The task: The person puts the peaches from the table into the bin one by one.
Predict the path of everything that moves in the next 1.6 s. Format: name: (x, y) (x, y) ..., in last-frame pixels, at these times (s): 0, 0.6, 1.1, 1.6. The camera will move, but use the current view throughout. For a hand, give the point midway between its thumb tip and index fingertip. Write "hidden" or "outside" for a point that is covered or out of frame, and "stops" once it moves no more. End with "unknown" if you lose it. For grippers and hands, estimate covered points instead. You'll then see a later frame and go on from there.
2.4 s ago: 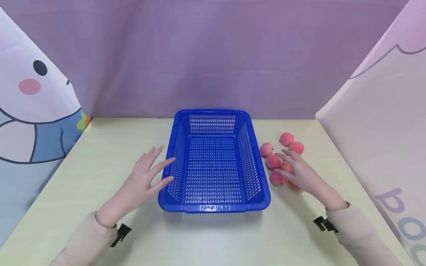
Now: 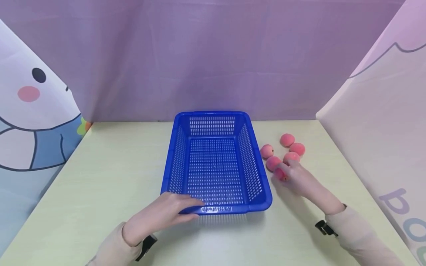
pink peach: (282, 174) (282, 147) (266, 121) (242, 109)
right hand: (276, 174) (279, 148) (262, 123) (240, 111)

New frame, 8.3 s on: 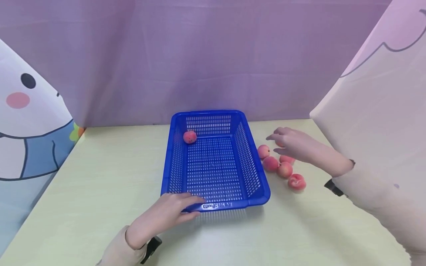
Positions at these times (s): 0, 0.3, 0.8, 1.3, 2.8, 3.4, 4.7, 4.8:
pink peach with pale streak: (297, 183) (297, 183) (297, 183) (297, 183) (297, 183) (296, 182) (294, 157) (293, 155)
right hand: (271, 146) (280, 154) (285, 168) unknown

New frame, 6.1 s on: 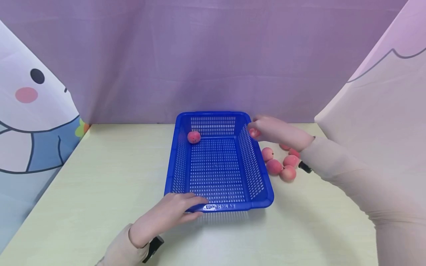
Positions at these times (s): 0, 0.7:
pink peach with pale streak: (255, 132) (226, 128)
right hand: (251, 136) (222, 130)

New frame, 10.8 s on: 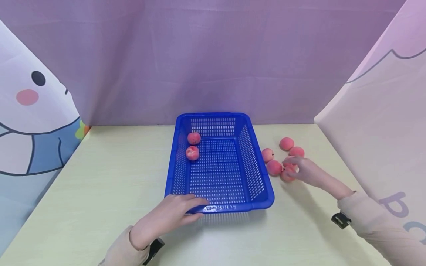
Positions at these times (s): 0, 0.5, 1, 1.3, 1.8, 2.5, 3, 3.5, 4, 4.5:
pink-orange peach: (288, 174) (288, 174) (288, 173) (288, 173) (288, 173) (293, 163) (292, 154) (285, 147) (275, 140) (258, 136)
right hand: (284, 170) (283, 172) (284, 174) (284, 174) (283, 174) (289, 165) (289, 155) (283, 148) (271, 142) (255, 140)

